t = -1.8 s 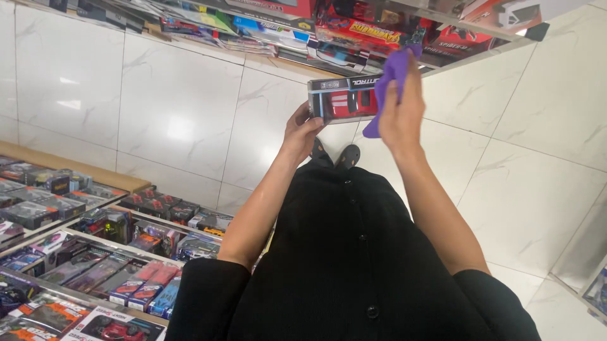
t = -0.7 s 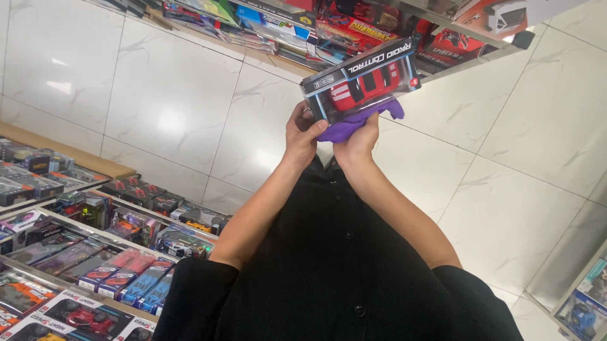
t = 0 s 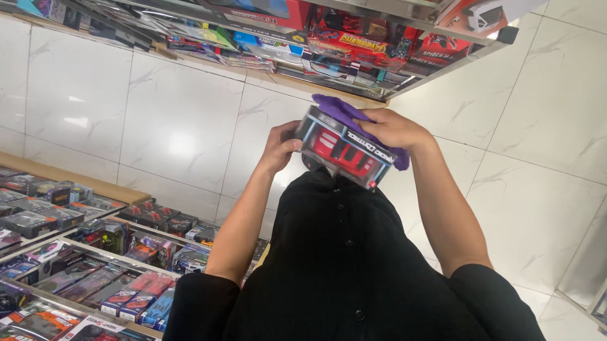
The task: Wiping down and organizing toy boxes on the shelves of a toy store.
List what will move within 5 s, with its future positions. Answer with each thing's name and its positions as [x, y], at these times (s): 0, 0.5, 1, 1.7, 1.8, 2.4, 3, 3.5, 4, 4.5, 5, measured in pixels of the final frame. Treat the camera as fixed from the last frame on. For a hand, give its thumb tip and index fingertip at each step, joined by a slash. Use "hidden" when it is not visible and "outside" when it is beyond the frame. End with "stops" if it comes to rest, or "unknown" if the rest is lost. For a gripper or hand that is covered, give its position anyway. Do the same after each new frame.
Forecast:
purple cleaning cloth: [356, 118] [401, 131] [411, 153] [400, 157] [397, 156] [376, 146] [320, 69] [291, 51] [280, 74] [291, 77] [208, 125]
black Radio Control box with red car: [345, 148] [345, 113] [373, 40] [379, 33] [371, 29] stops
red R/C Racing box with blue car: [258, 13] [258, 13] [258, 13] [258, 13] [258, 13] [258, 13] [258, 13] outside [233, 28] [230, 77] [246, 88]
left hand: [297, 142]/[306, 123] [301, 108]/[309, 98] [330, 38]/[332, 38] [335, 20]/[330, 20] [341, 39]/[333, 34] [428, 229]/[410, 231] [308, 125]/[290, 128] [211, 9]/outside [191, 58]/[179, 37] [182, 98]/[167, 70] [204, 123]/[202, 115]
right hand: [360, 122]/[349, 114] [398, 122]/[388, 111] [427, 147]/[423, 129] [413, 136]/[400, 139] [411, 134]/[398, 138] [382, 121]/[372, 127] [314, 67]/[324, 47] [292, 18]/outside [275, 51]/[290, 36] [272, 65]/[286, 55] [202, 139]/[199, 110]

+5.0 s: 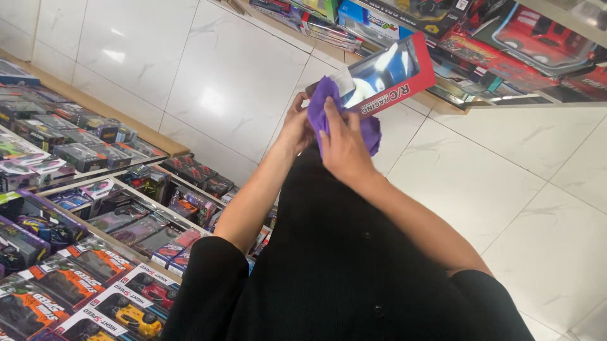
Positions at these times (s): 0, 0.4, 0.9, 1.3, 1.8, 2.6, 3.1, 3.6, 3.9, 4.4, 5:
purple cleaning cloth: [340, 116] [335, 105] [350, 81] [332, 90] [376, 116] [371, 107] [385, 106] [382, 110] [394, 107] [418, 120] [423, 166]
red R/C Racing box with blue car: [377, 81] [357, 75] [341, 88] [330, 77] [327, 82] [352, 76] [329, 87] [331, 93] [349, 79] [387, 24] outside
left hand: [319, 108]/[312, 98] [306, 104]/[299, 93] [303, 115]/[294, 86] [295, 117]/[291, 70] [266, 102]/[269, 53] [294, 110]/[296, 82] [269, 95]/[272, 53] [271, 62]/[280, 54] [295, 80]/[291, 57] [328, 17]/[332, 8] outside
right hand: [328, 129]/[336, 98] [315, 110]/[318, 98] [333, 63]/[341, 54] [333, 60]/[334, 51] [405, 65]/[396, 61] [414, 77]/[395, 58] [412, 73]/[397, 67] [386, 81]/[397, 60] [409, 77]/[418, 62] [451, 106]/[442, 100] [465, 159]/[447, 148]

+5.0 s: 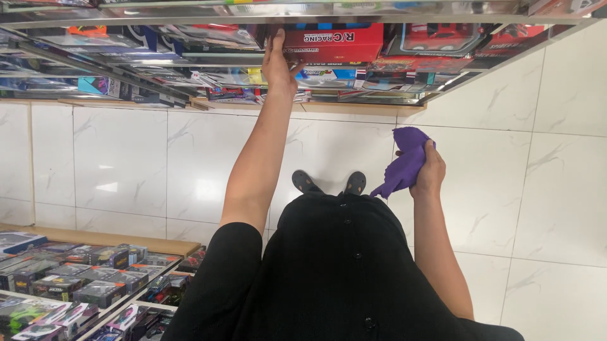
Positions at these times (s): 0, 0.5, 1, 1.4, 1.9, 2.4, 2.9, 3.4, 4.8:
purple cleaning cloth: [403, 163] [390, 151] [390, 117] [381, 92] [376, 65] [301, 113] hidden hidden [196, 87]
red R/C Racing box with blue car: [324, 43] [323, 42] [332, 80] [336, 46] [342, 25] [349, 21] stops
Superior skyline box with red car: [213, 36] [213, 36] [213, 36] [213, 36] [213, 36] [213, 36] hidden hidden [189, 98]
left hand: [281, 34]/[276, 32] [279, 38]/[283, 41] [279, 91]/[277, 79] [285, 74]/[275, 53] [285, 38]/[276, 18] [266, 79]/[261, 72] [223, 167]/[226, 163] [203, 138]/[209, 136] [167, 132]/[168, 130]
right hand: [433, 142]/[415, 140] [405, 125]/[394, 130] [371, 84]/[373, 70] [364, 70]/[375, 33] [370, 35]/[390, 6] [289, 84]/[301, 71] unknown

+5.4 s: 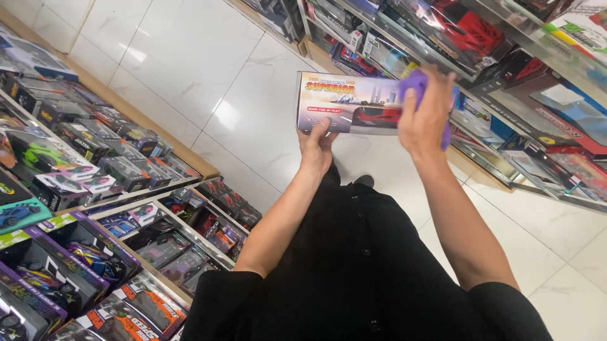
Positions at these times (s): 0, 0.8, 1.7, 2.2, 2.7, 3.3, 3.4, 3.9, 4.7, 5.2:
purple cleaning cloth: [422, 102] [356, 100] [425, 132] [428, 111] [438, 101] [369, 129] [350, 139] [342, 79] [302, 45] [336, 110]
Superior skyline box with red car: [374, 105] [348, 121] [351, 96] [355, 81] [364, 93] [342, 90] [327, 89] [296, 107] [237, 64] [296, 68]
left hand: [324, 120]/[314, 105] [310, 140]/[308, 109] [285, 92]/[294, 91] [291, 103]/[298, 106] [286, 133]/[297, 124] [304, 161]/[314, 147] [298, 161]/[306, 146] [293, 176]/[299, 161] [237, 148]/[239, 130] [239, 125]/[248, 107]
right hand: [410, 89]/[423, 69] [354, 86]/[354, 63] [449, 107]/[429, 94] [433, 98]/[450, 74] [443, 82]/[447, 59] [355, 136]/[359, 123] [336, 154]/[339, 138] [339, 76]/[340, 73] [302, 21]/[312, 7] [368, 89]/[355, 72]

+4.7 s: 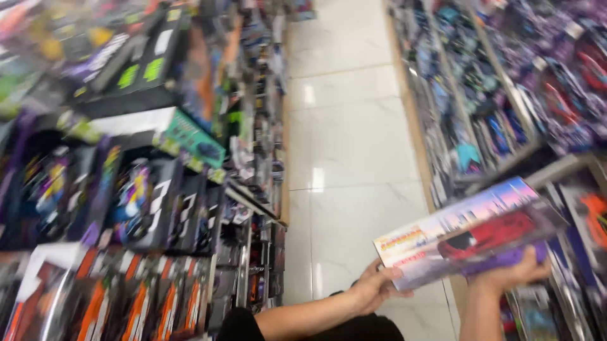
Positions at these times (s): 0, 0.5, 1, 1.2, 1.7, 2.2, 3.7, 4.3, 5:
purple cleaning cloth: [507, 258] [492, 328] outside outside outside outside [580, 272] [509, 274] [508, 273]
Superior skyline box with red car: [469, 235] [544, 288] outside outside outside outside outside stops
dark box with orange car: [586, 223] [586, 223] [586, 223] [586, 223] [586, 223] [586, 223] [597, 219] [551, 230] [463, 193]
left hand: [396, 271]/[396, 253] [413, 259]/[419, 247] [476, 286]/[483, 281] [510, 313]/[511, 299] [568, 312]/[566, 299] [603, 309]/[586, 303] [445, 219]/[444, 231] [489, 213]/[481, 221] [462, 208]/[437, 197]
right hand: [531, 250]/[541, 246] outside/[538, 322] outside outside outside outside outside [562, 283]/[550, 276] [518, 261]/[540, 281]

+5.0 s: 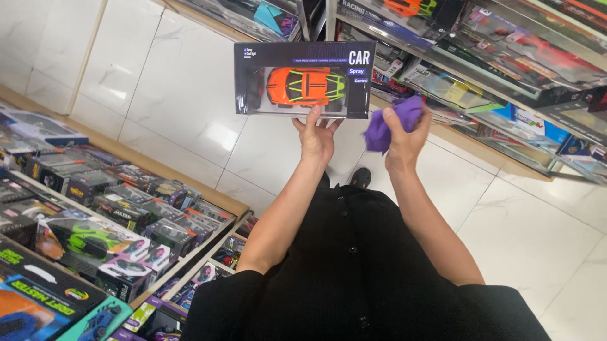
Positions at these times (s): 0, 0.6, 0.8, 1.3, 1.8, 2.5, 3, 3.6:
purple cleaning cloth: [393, 123] [342, 85] [344, 80] [265, 128] [252, 118] [259, 117] stops
dark box with orange car: [304, 81] [288, 94] [293, 94] [316, 89] [302, 104] [304, 108] stops
left hand: [318, 110]/[295, 107] [319, 128]/[285, 122] [320, 129]/[284, 125] [338, 125]/[305, 119] [319, 138]/[276, 137] [328, 147]/[288, 136] [330, 149]/[291, 136] [327, 141]/[288, 141]
right hand: [389, 111]/[413, 100] [314, 126]/[322, 76] [323, 93]/[331, 54] [264, 164]/[238, 131] [241, 143]/[218, 111] [250, 130]/[238, 106] [253, 129]/[241, 104] [257, 143]/[236, 110]

